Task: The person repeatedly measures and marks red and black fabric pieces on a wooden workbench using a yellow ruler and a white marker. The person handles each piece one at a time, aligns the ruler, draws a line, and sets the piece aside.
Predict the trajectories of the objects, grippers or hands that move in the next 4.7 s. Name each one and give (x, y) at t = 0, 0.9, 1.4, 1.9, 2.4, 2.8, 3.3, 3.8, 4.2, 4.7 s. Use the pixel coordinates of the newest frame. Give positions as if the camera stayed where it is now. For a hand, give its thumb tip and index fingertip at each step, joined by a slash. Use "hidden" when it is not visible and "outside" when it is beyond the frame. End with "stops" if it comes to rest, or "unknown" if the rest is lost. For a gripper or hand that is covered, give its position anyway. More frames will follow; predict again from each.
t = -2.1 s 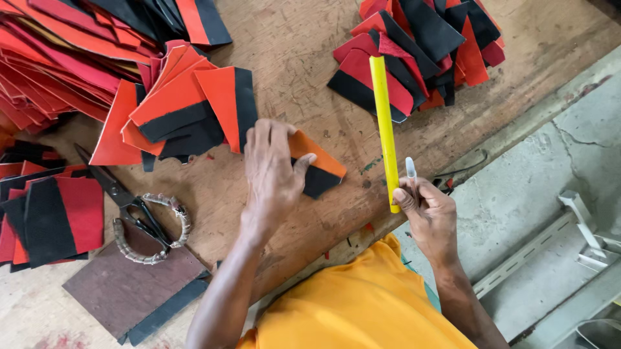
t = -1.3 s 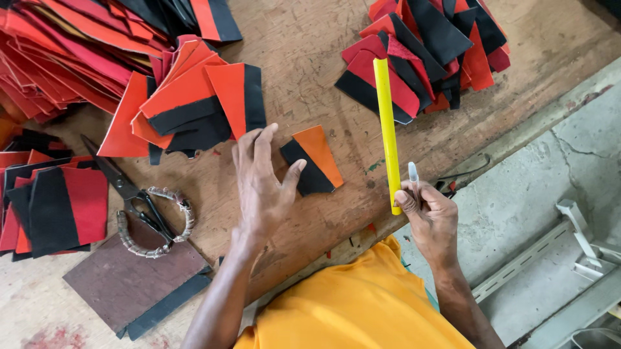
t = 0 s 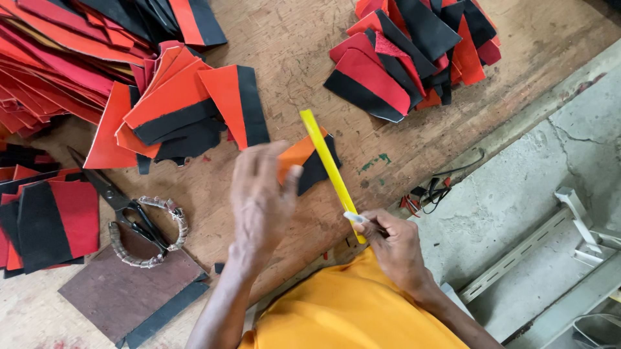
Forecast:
white marker pen: (361, 220) (352, 229) (351, 230) (351, 230) (346, 241) (356, 235) (358, 231) (357, 231) (443, 217) (392, 142)
orange and black fabric piece: (310, 163) (324, 169) stops
left hand: (298, 167)/(283, 142) (335, 185)/(330, 146) (335, 184)/(329, 144) (336, 185)/(329, 144) (332, 184)/(328, 145) (333, 183)/(330, 145) (333, 183)/(330, 145) (338, 181)/(330, 146) (341, 180)/(330, 146) (336, 181)/(327, 142)
right hand: (358, 226)/(359, 222) (358, 250)/(359, 204) (357, 250)/(358, 203) (355, 250)/(357, 203) (351, 252)/(353, 209) (358, 250)/(358, 209) (360, 250)/(360, 208) (361, 250)/(361, 210) (416, 223)/(392, 213) (358, 142)/(363, 139)

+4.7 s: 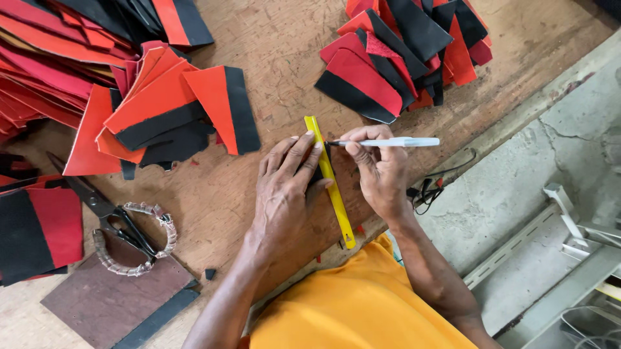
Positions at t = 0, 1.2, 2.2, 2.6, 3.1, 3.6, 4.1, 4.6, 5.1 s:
yellow ruler: (330, 182) (326, 182) (329, 181) (329, 182) (330, 183) (341, 179) (411, 121) (400, 128) (358, 165)
white marker pen: (383, 142) (379, 160) (386, 171) (387, 173) (370, 158) (364, 209) (443, 172) (430, 178) (400, 206)
orange and black fabric piece: (315, 174) (313, 173) (315, 173) (314, 173) (308, 165) (314, 185) (301, 182) (294, 162) (297, 168)
left hand: (327, 182)/(318, 143) (324, 181)/(314, 143) (326, 182)/(316, 144) (325, 184)/(315, 143) (314, 170)/(297, 137) (312, 181)/(287, 145) (290, 171)/(282, 148) (286, 173)/(260, 150) (293, 181)/(247, 147)
right hand: (348, 143)/(354, 140) (340, 154)/(346, 150) (349, 169)/(356, 164) (349, 170)/(355, 168) (361, 178)/(364, 176) (364, 235)/(372, 229) (418, 195)/(415, 182) (410, 202)/(406, 188) (384, 226)/(382, 224)

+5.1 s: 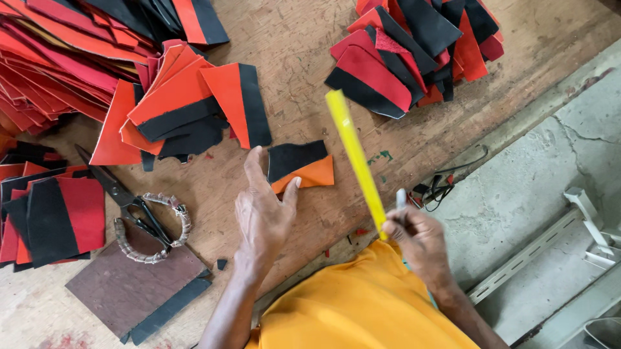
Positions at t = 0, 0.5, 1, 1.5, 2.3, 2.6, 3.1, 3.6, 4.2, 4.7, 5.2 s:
yellow ruler: (360, 166) (325, 198) (327, 193) (331, 189) (330, 190) (329, 190) (329, 189) stops
white marker pen: (402, 207) (369, 227) (370, 236) (364, 241) (362, 243) (359, 245) (355, 245) (355, 243) (355, 241) (406, 191) (381, 184)
orange and black fabric piece: (300, 166) (305, 166) (316, 164) (304, 163) stops
left hand: (296, 179)/(252, 145) (306, 185)/(295, 158) (322, 181)/(308, 150) (325, 180)/(318, 148) (324, 184)/(317, 148) (324, 183)/(318, 148) (329, 187)/(317, 146) (327, 187)/(316, 145) (328, 188)/(316, 147) stops
right hand: (385, 226)/(383, 225) (352, 248)/(354, 249) (349, 245)/(353, 247) (346, 244)/(349, 248) (345, 246)/(349, 249) (344, 248)/(345, 249) (342, 246)/(343, 247) (342, 246)/(347, 253) (341, 246)/(349, 253) (371, 189)/(371, 185) (345, 186)/(348, 179)

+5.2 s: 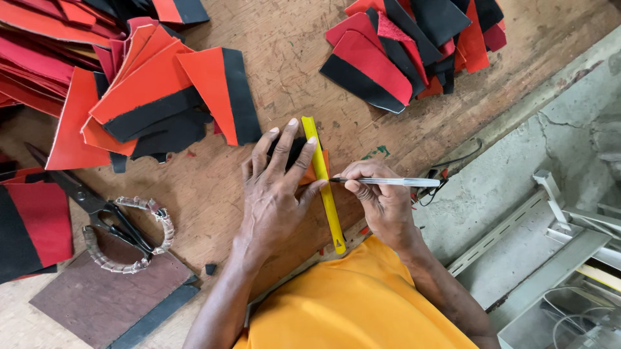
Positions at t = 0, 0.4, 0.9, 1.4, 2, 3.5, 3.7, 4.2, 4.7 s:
yellow ruler: (324, 185) (325, 184) (324, 184) (324, 185) (324, 187) (343, 153) stops
white marker pen: (385, 181) (385, 180) (385, 171) (379, 155) (377, 158) (364, 157) (403, 86) (382, 16) (356, 181)
orange and black fabric piece: (298, 160) (298, 158) (299, 159) (297, 160) (298, 161) (319, 185) (367, 104) (388, 38) (402, 54)
red and black tapered fabric piece: (223, 91) (223, 91) (223, 91) (223, 91) (223, 91) (223, 91) (223, 91) (223, 91) (233, 82)
left hand: (324, 187)/(312, 143) (323, 186)/(312, 144) (323, 185)/(313, 143) (322, 184)/(312, 142) (321, 185)/(313, 143) (316, 173)/(300, 150) (301, 161)/(284, 139) (244, 132)/(209, 113) (240, 118)/(203, 90)
right hand: (347, 183)/(349, 175) (347, 181)/(349, 176) (345, 169)/(347, 166) (338, 151)/(343, 147) (338, 145)/(341, 143) (337, 185)/(338, 179) (385, 102)/(394, 88) (373, 68)/(403, 23) (343, 209)/(373, 182)

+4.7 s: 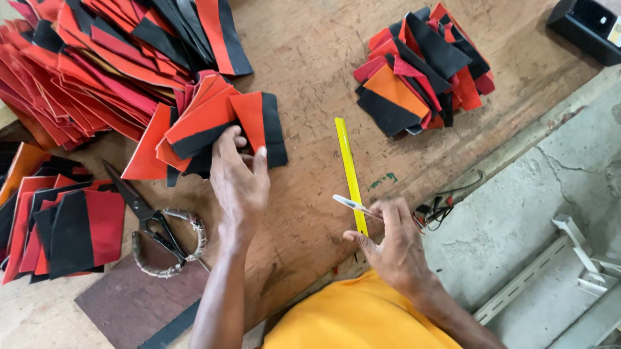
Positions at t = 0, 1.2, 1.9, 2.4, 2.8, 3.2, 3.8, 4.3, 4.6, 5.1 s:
yellow ruler: (352, 182) (358, 182) (372, 175) (333, 206) (339, 208) (341, 210) (338, 203) stops
white marker pen: (359, 207) (380, 213) (412, 214) (369, 242) (376, 247) (383, 249) (379, 242) (388, 237) stops
red and black tapered fabric piece: (261, 125) (304, 173) (325, 163) (329, 171) (329, 181) (324, 190) (324, 183) stops
left hand: (264, 152)/(239, 129) (271, 173)/(271, 168) (324, 197)/(325, 160) (329, 194)/(324, 161) (334, 200)/(327, 166) (321, 217)/(324, 177) (327, 205)/(328, 168) (328, 205)/(329, 167) (329, 204)/(328, 169) (334, 200)/(329, 167)
right hand: (347, 233)/(374, 209) (374, 238)/(383, 230) (395, 235)/(396, 230) (354, 266)/(355, 264) (357, 269)/(358, 266) (361, 270)/(362, 266) (358, 264)/(360, 262) (366, 261)/(369, 259) stops

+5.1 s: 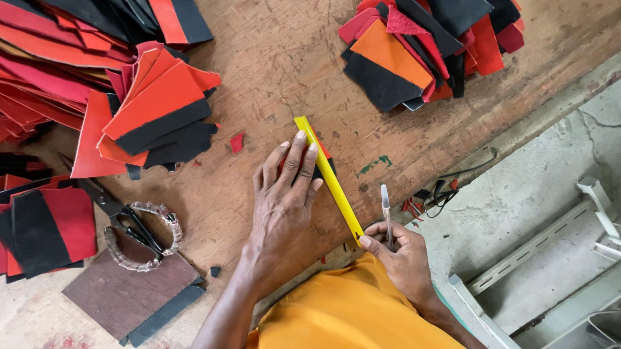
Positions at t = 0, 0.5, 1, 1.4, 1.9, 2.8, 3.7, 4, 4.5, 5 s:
white marker pen: (387, 214) (386, 214) (386, 213) (461, 196) (402, 173) (376, 159) (378, 128) (360, 114) (376, 141) (353, 218)
left hand: (319, 183)/(311, 146) (325, 182)/(311, 146) (329, 180)/(311, 145) (330, 181)/(310, 145) (327, 180)/(309, 145) (322, 180)/(304, 145) (323, 180)/(305, 144) (324, 182)/(307, 146) (324, 181)/(306, 146) (316, 194)/(295, 149)
right hand: (364, 241)/(365, 238) (364, 241)/(365, 236) (365, 241)/(366, 236) (428, 225)/(409, 228) (357, 174)/(356, 167) (334, 164)/(337, 159) (329, 142)/(333, 144) (323, 125)/(324, 126) (333, 151)/(335, 148) (354, 232)/(380, 226)

